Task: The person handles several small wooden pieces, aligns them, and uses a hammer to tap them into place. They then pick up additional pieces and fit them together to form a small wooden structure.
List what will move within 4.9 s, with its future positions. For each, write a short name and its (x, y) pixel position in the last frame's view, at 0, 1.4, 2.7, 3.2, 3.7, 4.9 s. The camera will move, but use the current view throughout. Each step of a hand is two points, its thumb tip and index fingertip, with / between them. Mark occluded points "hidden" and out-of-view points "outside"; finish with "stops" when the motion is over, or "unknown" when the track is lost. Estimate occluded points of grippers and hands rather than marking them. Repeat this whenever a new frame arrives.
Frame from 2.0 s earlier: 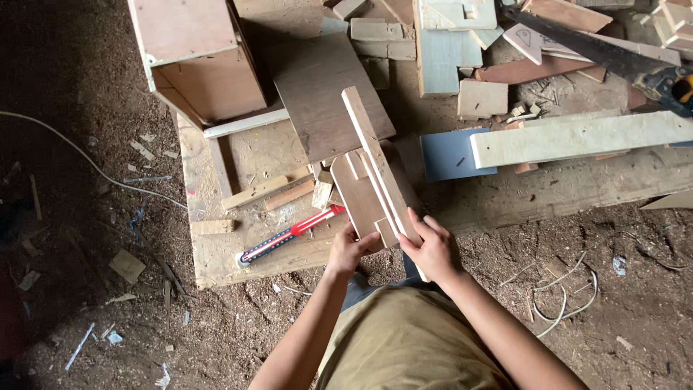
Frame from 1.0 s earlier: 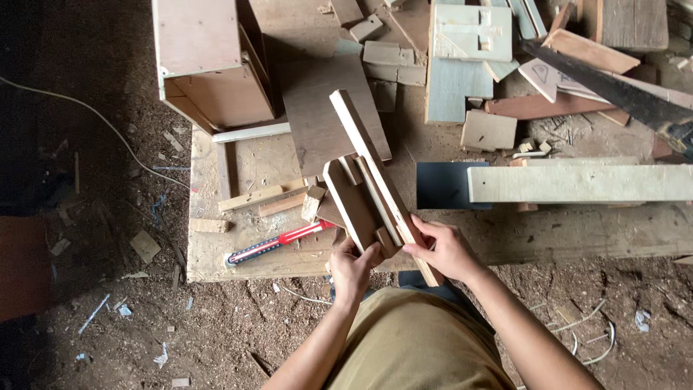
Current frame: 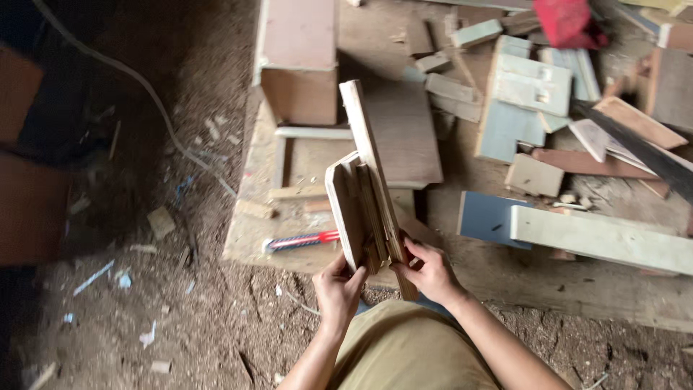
long narrow plywood strip: (379, 190) (319, 232) (324, 247) (336, 245) (344, 254) (346, 254)
plywood assembly with clipped corners and spacer blocks: (356, 214) (324, 262) (326, 272) (324, 267) (325, 278) (325, 278)
left hand: (362, 264)/(356, 246) (350, 274)/(323, 260) (292, 234)/(299, 231) stops
right hand: (395, 266)/(399, 238) (363, 270)/(361, 244) (358, 277)/(355, 251) (356, 261)/(374, 250) (372, 278)/(390, 288) (376, 284)/(393, 294)

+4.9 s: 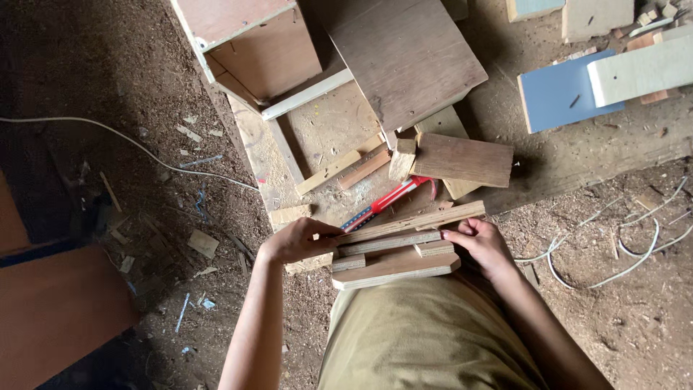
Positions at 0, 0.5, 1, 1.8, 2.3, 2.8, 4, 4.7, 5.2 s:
right hand: (446, 237)/(469, 238) (444, 235)/(458, 234) (444, 233)/(451, 228) (446, 236)/(449, 220) (442, 240)/(447, 229) (448, 240)/(450, 231) (435, 237)/(433, 234) (438, 231)/(441, 214) (435, 231)/(441, 217)

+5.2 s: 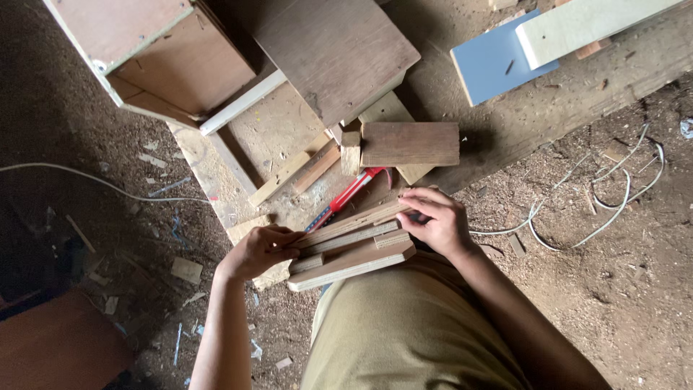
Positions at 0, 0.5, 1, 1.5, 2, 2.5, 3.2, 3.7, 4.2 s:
long narrow plywood strip: (362, 219) (361, 218) (362, 219) (366, 220) (396, 157) (521, 79) (548, 58) outside (587, 4)
plywood assembly with clipped corners and spacer blocks: (351, 256) (349, 255) (345, 257) (346, 269) (398, 229) (438, 136) (443, 105) stops
left hand: (301, 253)/(309, 236) (299, 251)/(308, 232) (299, 249)/(306, 235) (294, 257)/(302, 246) (320, 216)/(321, 196) (447, 157)/(447, 129) (502, 122)/(492, 102) (603, 59)/(617, 27) (564, 66)/(558, 31)
right hand: (399, 214)/(402, 200) (400, 214)/(403, 200) (414, 243)/(407, 230) (403, 249)/(402, 234) (460, 209)/(455, 192) (469, 156)/(462, 137) (513, 131)/(512, 109) (681, 27)/outside outside

